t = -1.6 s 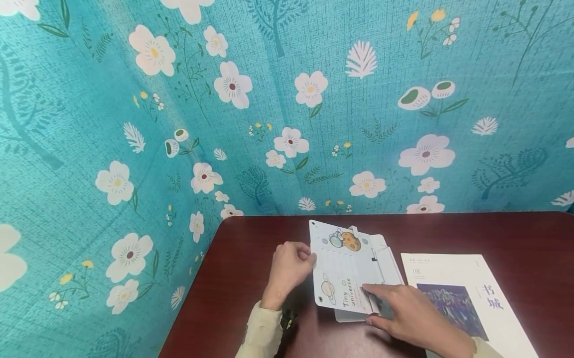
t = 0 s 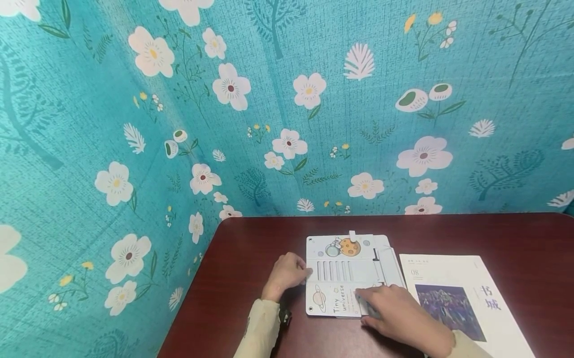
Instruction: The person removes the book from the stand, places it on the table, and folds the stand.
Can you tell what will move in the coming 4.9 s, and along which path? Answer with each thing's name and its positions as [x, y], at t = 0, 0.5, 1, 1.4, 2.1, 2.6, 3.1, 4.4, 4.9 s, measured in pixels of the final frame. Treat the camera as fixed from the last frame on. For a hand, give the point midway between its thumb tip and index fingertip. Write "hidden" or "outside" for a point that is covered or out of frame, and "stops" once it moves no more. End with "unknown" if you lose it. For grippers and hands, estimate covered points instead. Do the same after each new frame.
right hand: [363, 309] [364, 311] [364, 312] [361, 269] [357, 231] [356, 232] [357, 234] [384, 263] [384, 267]

